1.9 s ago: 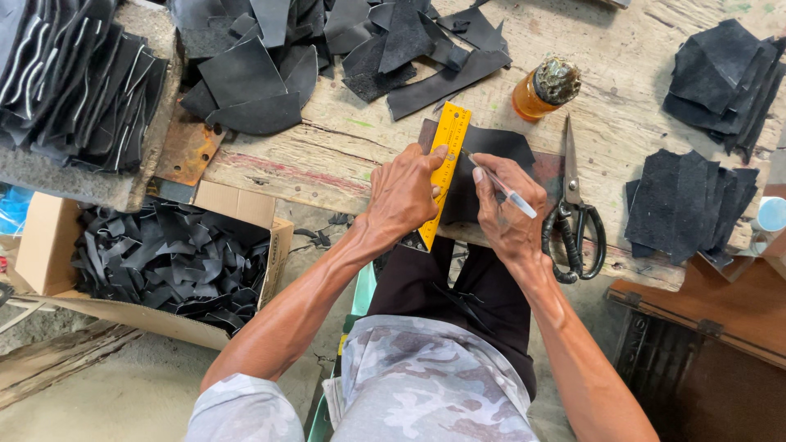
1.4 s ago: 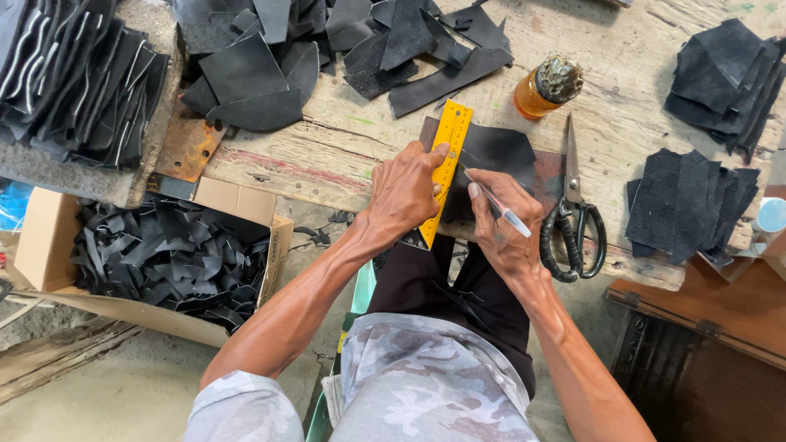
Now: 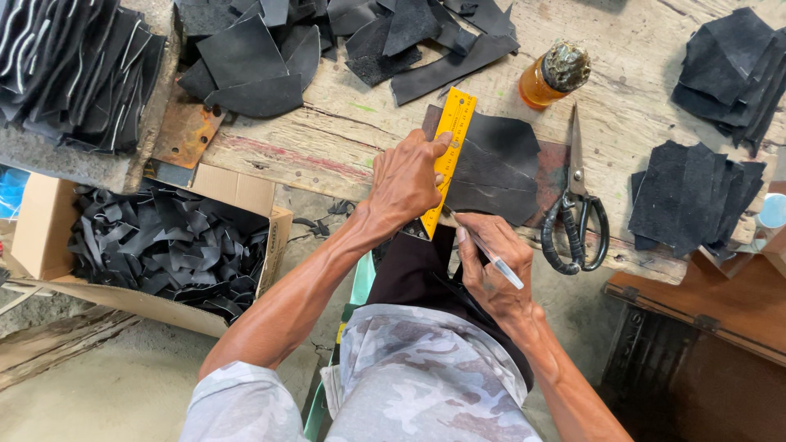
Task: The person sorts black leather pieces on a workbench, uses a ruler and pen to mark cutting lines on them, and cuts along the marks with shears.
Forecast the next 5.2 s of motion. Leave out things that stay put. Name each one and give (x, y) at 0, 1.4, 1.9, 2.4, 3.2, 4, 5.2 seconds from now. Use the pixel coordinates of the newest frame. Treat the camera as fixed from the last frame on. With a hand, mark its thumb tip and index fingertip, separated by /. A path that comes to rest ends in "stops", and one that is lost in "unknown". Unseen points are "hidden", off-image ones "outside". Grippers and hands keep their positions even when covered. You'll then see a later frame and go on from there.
yellow try square ruler: (447, 152) (503, 171) (512, 166) (476, 151) (441, 189) (401, 170) (511, 171)
clear pen: (488, 253) (589, 200) (591, 199) (600, 196) (581, 190) (594, 172) (583, 159)
black leather piece: (489, 167) (559, 146) stops
left hand: (440, 182)/(448, 136) (495, 187)/(498, 146) (506, 183)/(511, 144) (467, 171)/(473, 126) (437, 210)/(416, 136) (396, 197)/(389, 142) (500, 194)/(509, 148)
right hand: (463, 228)/(461, 216) (568, 198)/(544, 206) (573, 197)/(556, 211) (584, 195)/(567, 207) (569, 190)/(545, 183) (580, 173)/(551, 168) (572, 163)/(548, 151)

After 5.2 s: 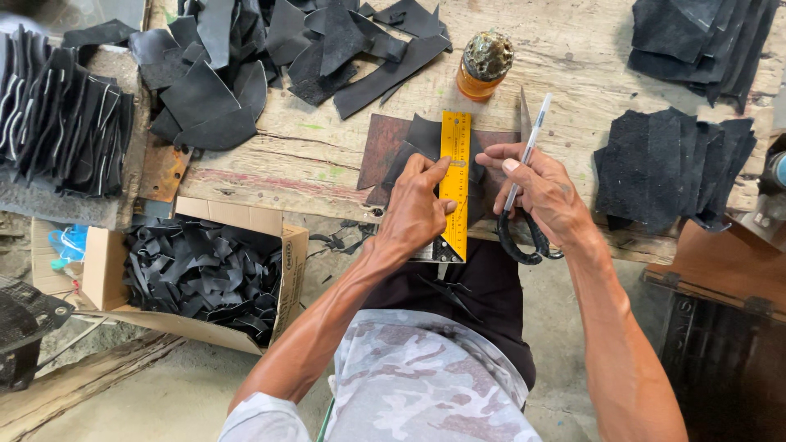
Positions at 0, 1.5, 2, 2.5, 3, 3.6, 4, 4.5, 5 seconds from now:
yellow try square ruler: (454, 179) (369, 194) (369, 196) (370, 196) (371, 198) (419, 191) (449, 183) (453, 177) (455, 175)
left hand: (447, 203)/(448, 157) (358, 216)/(366, 164) (360, 218)/(368, 168) (361, 218)/(369, 170) (361, 220)/(367, 172) (412, 215)/(411, 171) (444, 203)/(442, 160) (445, 201)/(446, 155) (450, 201)/(450, 156)

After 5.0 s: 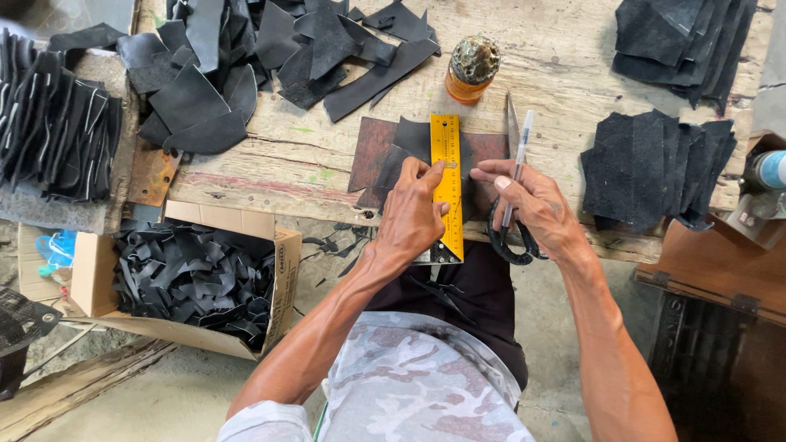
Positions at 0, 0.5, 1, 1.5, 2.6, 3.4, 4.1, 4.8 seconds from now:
yellow try square ruler: (447, 182) (446, 183) (447, 186) (447, 185) (447, 183) (446, 182) (448, 179) (293, 162)
clear pen: (517, 172) (556, 157) (509, 165) (501, 167) (490, 209) (491, 266) (567, 216) (534, 125)
left hand: (443, 207)/(442, 163) (443, 209)/(442, 166) (442, 210)/(442, 164) (440, 210)/(441, 164) (440, 214)/(442, 165) (440, 209)/(439, 168) (440, 206)/(444, 159) (319, 191)/(303, 165)
right hand: (500, 180)/(483, 169) (525, 157)/(510, 162) (492, 151)/(484, 139) (480, 152)/(475, 138) (474, 193)/(469, 177) (477, 242)/(469, 228) (540, 195)/(531, 209) (544, 224)/(556, 218)

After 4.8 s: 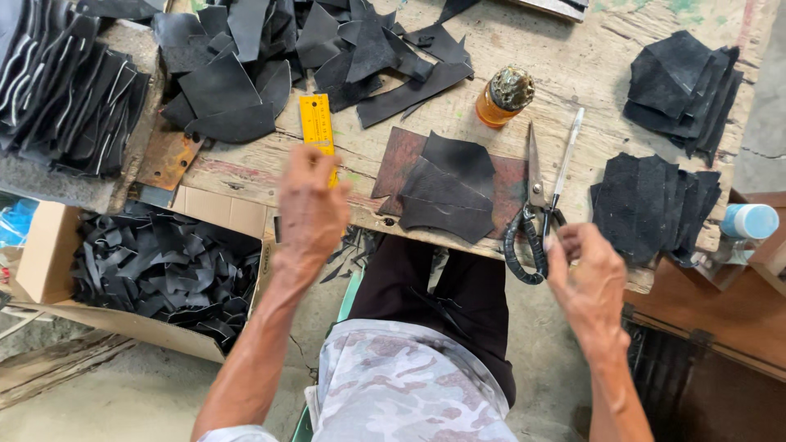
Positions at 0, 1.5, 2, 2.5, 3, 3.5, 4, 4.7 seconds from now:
black leather piece: (447, 188) (409, 187) (417, 177) stops
black-handled shears: (536, 200) (510, 243) (467, 291) (456, 286) (463, 285) (466, 284) (465, 288) (463, 291)
left hand: (349, 188)/(339, 161) (417, 224)/(415, 207) (429, 215)/(417, 206) (427, 213)/(419, 201) (426, 216)/(417, 204) (431, 212)/(421, 204) (430, 214)/(418, 201) (426, 212)/(413, 200)
right hand: (554, 234)/(563, 230) (467, 280)/(486, 256) (447, 313)/(466, 310) (440, 302)/(458, 303) (448, 301)/(462, 305) (461, 310)/(464, 309) (460, 306)/(468, 318) (452, 305)/(464, 316)

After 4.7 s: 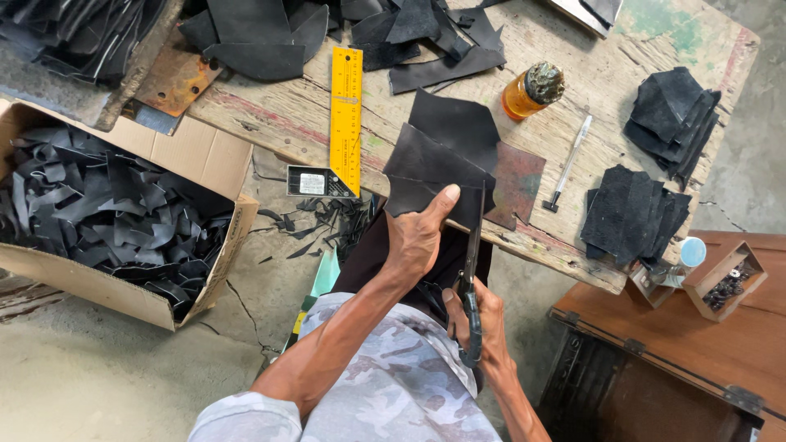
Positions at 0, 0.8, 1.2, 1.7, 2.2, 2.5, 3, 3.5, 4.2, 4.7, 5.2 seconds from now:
black leather piece: (442, 158) (455, 176) (457, 179) (453, 188) (440, 193) (434, 196) (436, 218) (434, 220) (435, 222) (437, 240) (435, 241)
black-handled shears: (468, 275) (478, 273) (479, 273) (479, 279) (474, 281) (472, 282) (474, 286) (472, 287) (472, 291) stops
left hand: (457, 189)/(443, 175) (464, 213)/(461, 209) (464, 213)/(458, 206) (400, 201)/(402, 160) (441, 202)/(457, 162) (439, 204)/(449, 161) (440, 223)/(453, 174) (439, 225)/(451, 179) (440, 231)/(452, 184) (444, 246)/(459, 199) (442, 247)/(457, 200)
right hand: (446, 290)/(455, 303) (460, 294)/(461, 300) (459, 291)/(459, 303) (462, 296)/(469, 312) (455, 301)/(465, 316) (453, 301)/(462, 315) (457, 303)/(459, 301) (456, 304)/(458, 310) stops

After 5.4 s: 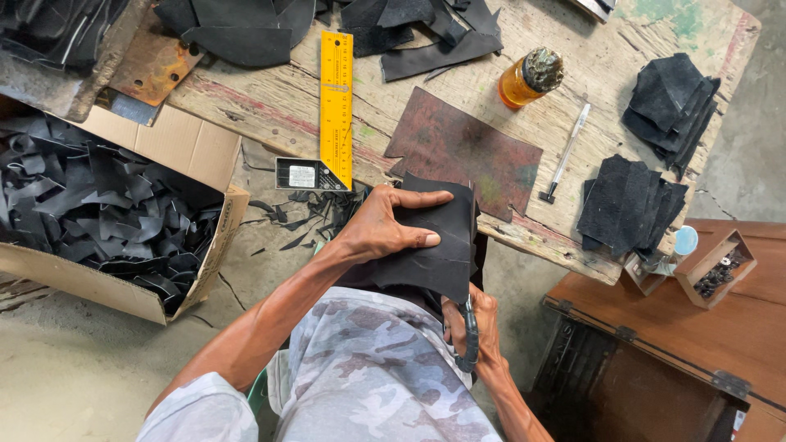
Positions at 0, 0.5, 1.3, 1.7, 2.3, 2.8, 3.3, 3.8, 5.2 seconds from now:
black leather piece: (427, 238) (427, 246) (443, 173) (435, 170) (425, 202) (418, 172) stops
black-handled shears: (468, 289) (469, 280) (494, 266) (503, 247) (496, 228) (462, 281) stops
left hand: (435, 244)/(449, 197) (436, 253)/(451, 206) (418, 171)/(414, 159) (442, 207)/(433, 183) (431, 223)/(433, 202) (427, 207)/(433, 174) (430, 208)/(434, 180) (432, 210)/(437, 185) (434, 209)/(439, 190)
right hand: (446, 300)/(445, 307) (444, 296)/(446, 297) (466, 279)/(467, 297) (472, 256)/(463, 264) (463, 242)/(463, 248) (431, 308)/(446, 301) (424, 303)/(442, 298) (427, 298)/(444, 298) (445, 305)/(449, 308)

